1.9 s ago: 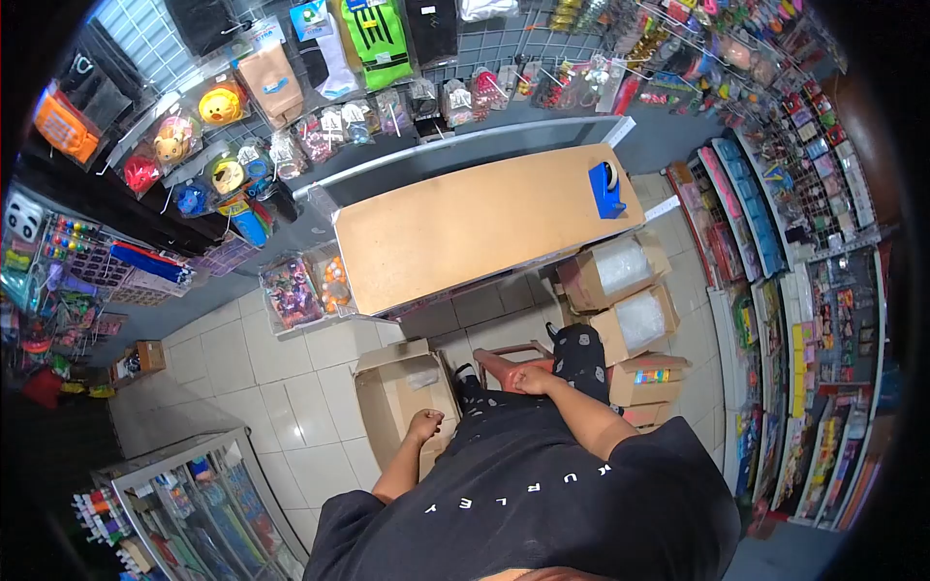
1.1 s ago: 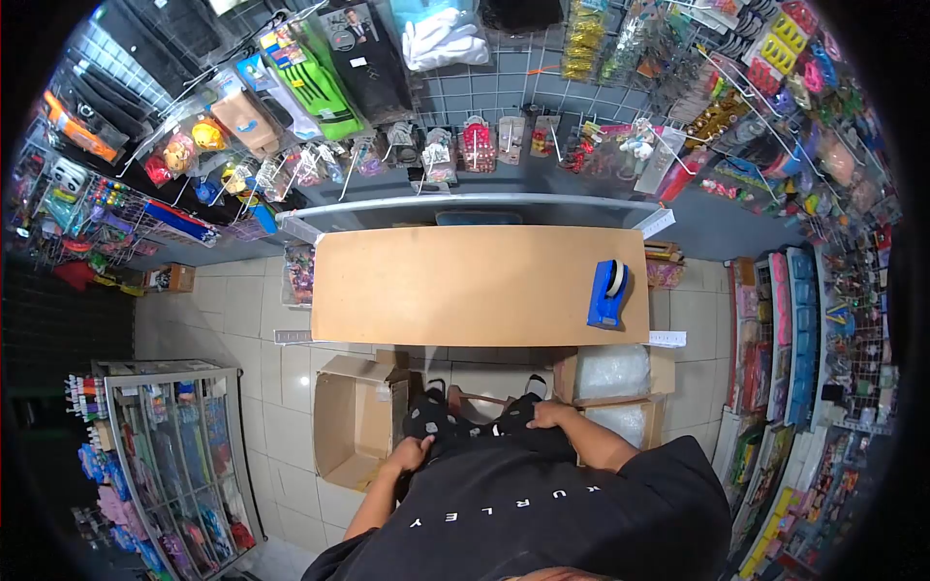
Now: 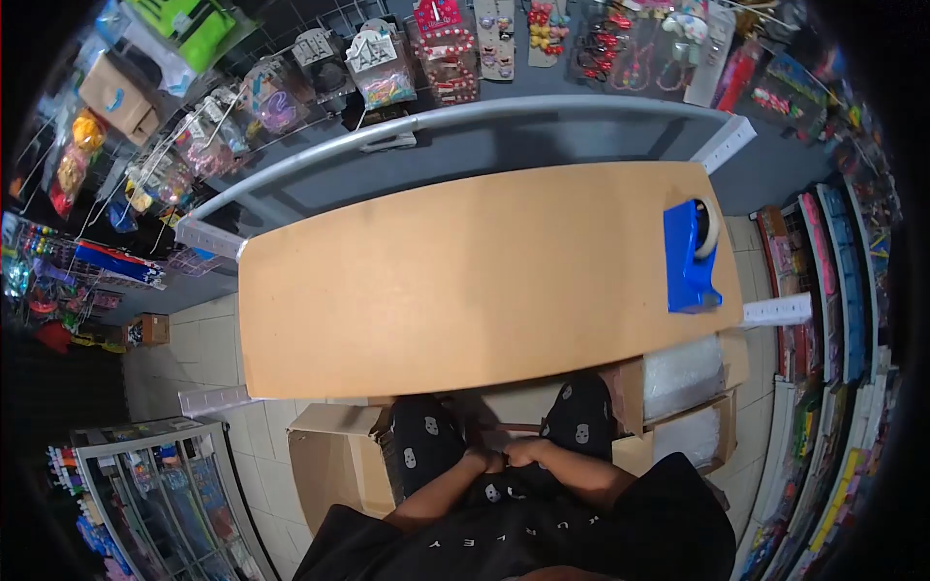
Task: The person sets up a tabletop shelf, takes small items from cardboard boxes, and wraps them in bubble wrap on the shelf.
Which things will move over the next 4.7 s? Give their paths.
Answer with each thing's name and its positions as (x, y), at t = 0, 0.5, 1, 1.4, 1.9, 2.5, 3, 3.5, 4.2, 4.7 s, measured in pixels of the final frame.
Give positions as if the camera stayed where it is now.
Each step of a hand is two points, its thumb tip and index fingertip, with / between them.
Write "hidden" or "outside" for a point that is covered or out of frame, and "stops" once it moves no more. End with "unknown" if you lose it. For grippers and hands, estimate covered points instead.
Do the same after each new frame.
wooden-top metal shelf: (487, 279) (487, 279) (491, 261) (487, 252) (479, 236) (481, 239) (484, 221) stops
left hand: (500, 473)/(499, 469) (384, 424)/(375, 415) (240, 378)/(221, 368) (238, 372)/(218, 364) (238, 372)/(217, 364) (245, 382)/(225, 373) (371, 386)/(314, 353) (379, 357)/(335, 320) (403, 354)/(357, 315) (417, 354)/(375, 305)
right hand: (509, 466)/(506, 461) (597, 397)/(599, 396) (758, 290)/(773, 274) (762, 282)/(774, 270) (760, 284)/(771, 271) (736, 320)/(770, 309) (677, 307)/(721, 281) (685, 313)/(726, 299) (559, 325)/(577, 285) (551, 327)/(556, 271)

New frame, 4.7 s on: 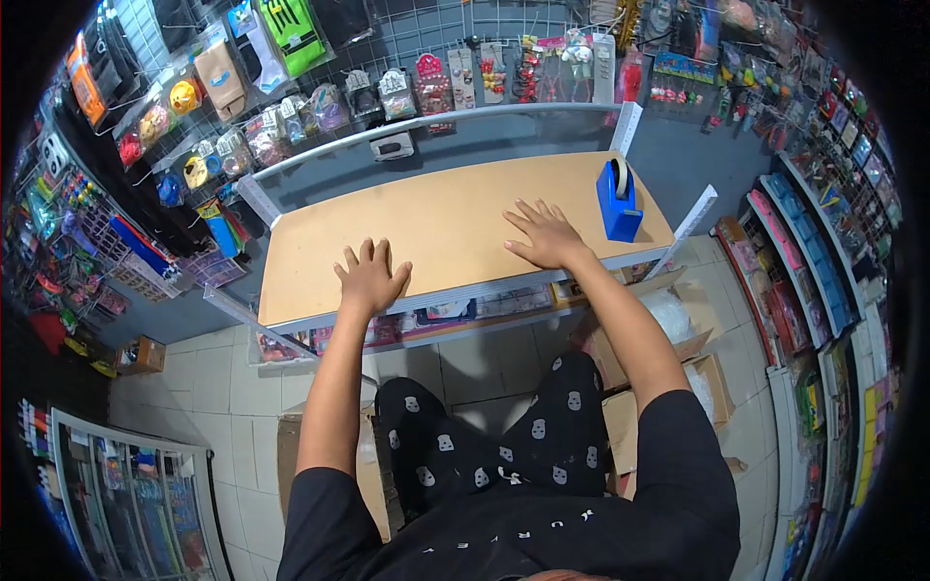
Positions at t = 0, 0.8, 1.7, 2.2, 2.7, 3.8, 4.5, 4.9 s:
bubble wrap sheet: hidden hidden (691, 411) (691, 411) (691, 411) (685, 403) (686, 405) (728, 349)
left hand: (411, 266)/(381, 238) (415, 252)/(395, 233) (411, 250)/(395, 234) (409, 250)/(398, 253) (409, 259)/(390, 243) (410, 259)/(395, 246) stops
right hand: (509, 245)/(508, 212) (511, 232)/(523, 208) (512, 244)/(524, 215) (522, 252)/(526, 237) (530, 274)/(534, 257) (644, 413)/(664, 402) (707, 401)/(704, 402) (718, 344)/(718, 331)

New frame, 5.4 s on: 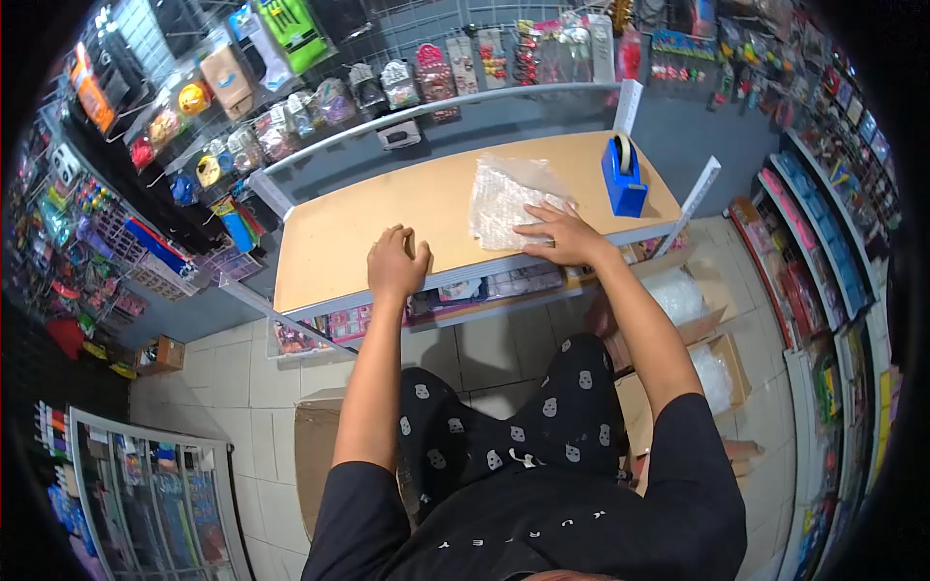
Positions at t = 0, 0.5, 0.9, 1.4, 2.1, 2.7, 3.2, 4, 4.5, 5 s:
cardboard box of colorful books: (734, 456) (734, 456) (734, 456) (734, 456) (702, 480) (712, 489) (702, 490) (706, 487) (710, 483) (709, 480)
blue and orange cartoon book: hidden hidden hidden hidden (730, 490) (730, 490) (730, 490) (705, 489) (729, 477) (725, 474)
left hand: (422, 243)/(407, 233) (422, 244)/(408, 232) (422, 243)/(407, 232) (420, 242)/(402, 228) (541, 265)/(529, 233) (659, 509)/(681, 500) (632, 486)/(643, 476) (636, 488)/(652, 472) (644, 484)/(670, 452) (643, 481)/(670, 450)
right hand: (527, 250)/(519, 232) (501, 221)/(509, 186) (504, 218)/(511, 185) (578, 331)/(579, 318) (682, 479)/(686, 482) (678, 522)/(682, 523) (678, 520)/(681, 514) (670, 489)/(681, 496) (720, 488)/(720, 492) (707, 486)/(718, 491)

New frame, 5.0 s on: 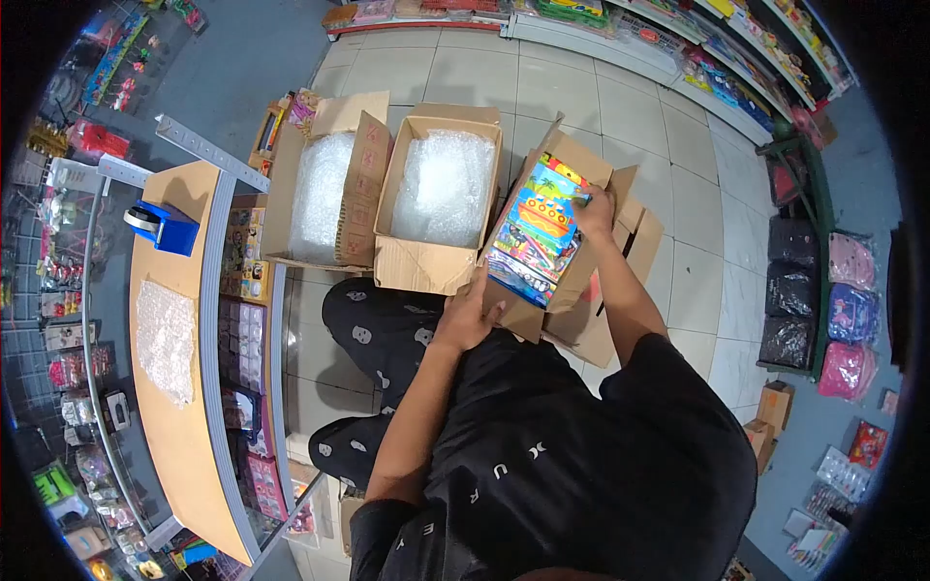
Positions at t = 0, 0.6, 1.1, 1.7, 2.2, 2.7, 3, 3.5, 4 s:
right hand: (571, 200)/(586, 189) (561, 205)/(590, 193) (571, 209)/(592, 197) (571, 212)/(593, 197) (570, 211)/(592, 197) (567, 212)/(587, 198) (567, 212)/(587, 197) (535, 269)/(564, 220) (554, 242)/(582, 203)

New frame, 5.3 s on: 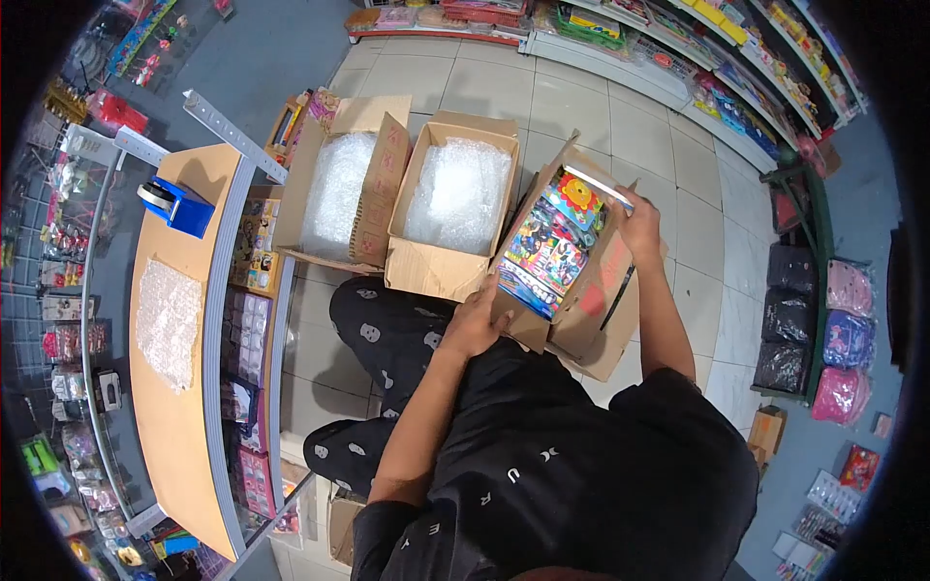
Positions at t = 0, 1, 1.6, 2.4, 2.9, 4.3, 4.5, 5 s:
bubble wrap sheet: (169, 321) (169, 321) (169, 321) (169, 321) (169, 321) (156, 338) (165, 350) (163, 378)
cardboard box of colorful books: (557, 244) (562, 248) (554, 251) (548, 255) (542, 264) (495, 249) stops
blue and orange cartoon book: (596, 184) (578, 194) (578, 194) (578, 194) (578, 194) hidden hidden hidden
small red cartoon notebooks: (559, 263) (559, 263) (559, 263) (549, 271) (535, 262) (348, 420) (357, 411) (199, 398)
left hand: (508, 314)/(493, 267) (511, 315)/(494, 268) (506, 315)/(491, 271) (507, 315)/(491, 274) (507, 313)/(497, 285) (169, 381)/(153, 370) (175, 396)/(169, 389) (184, 417)/(168, 406)
right hand: (610, 200)/(617, 189) (580, 254)/(576, 250) (575, 246)/(572, 232) (561, 276)/(543, 255) (542, 263)/(534, 252) (357, 407)/(334, 403) (368, 396)/(346, 394) (202, 380)/(181, 345)

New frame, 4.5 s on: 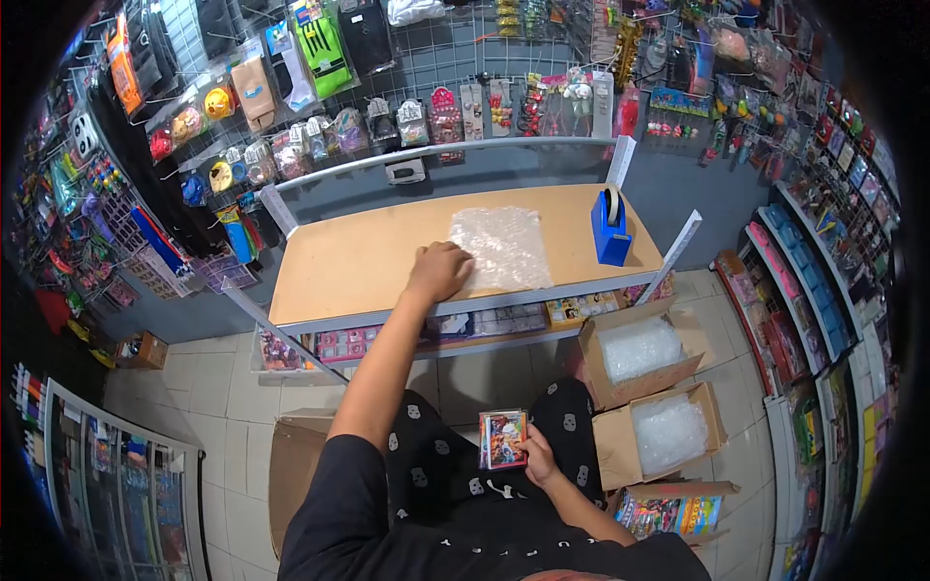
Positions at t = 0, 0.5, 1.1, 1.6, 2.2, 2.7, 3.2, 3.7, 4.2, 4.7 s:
bubble wrap sheet: (500, 248) (476, 250) stops
small red cartoon notebooks: (503, 439) (505, 306) (470, 239) stops
left hand: (471, 268)/(469, 258) (449, 278)/(449, 257) (455, 262)/(446, 244) (467, 275)/(449, 245) (466, 271)/(449, 244) (464, 268)/(450, 244) (464, 268)/(445, 240) (462, 272)/(449, 245) stops
right hand: (518, 444)/(510, 424) (523, 307)/(536, 277) (486, 253)/(495, 235) (483, 273)/(495, 241) (483, 276)/(496, 246) (483, 276)/(495, 245) (484, 273)/(496, 244) (486, 273)/(497, 248) (515, 249)/(531, 246) (496, 255)/(501, 244)

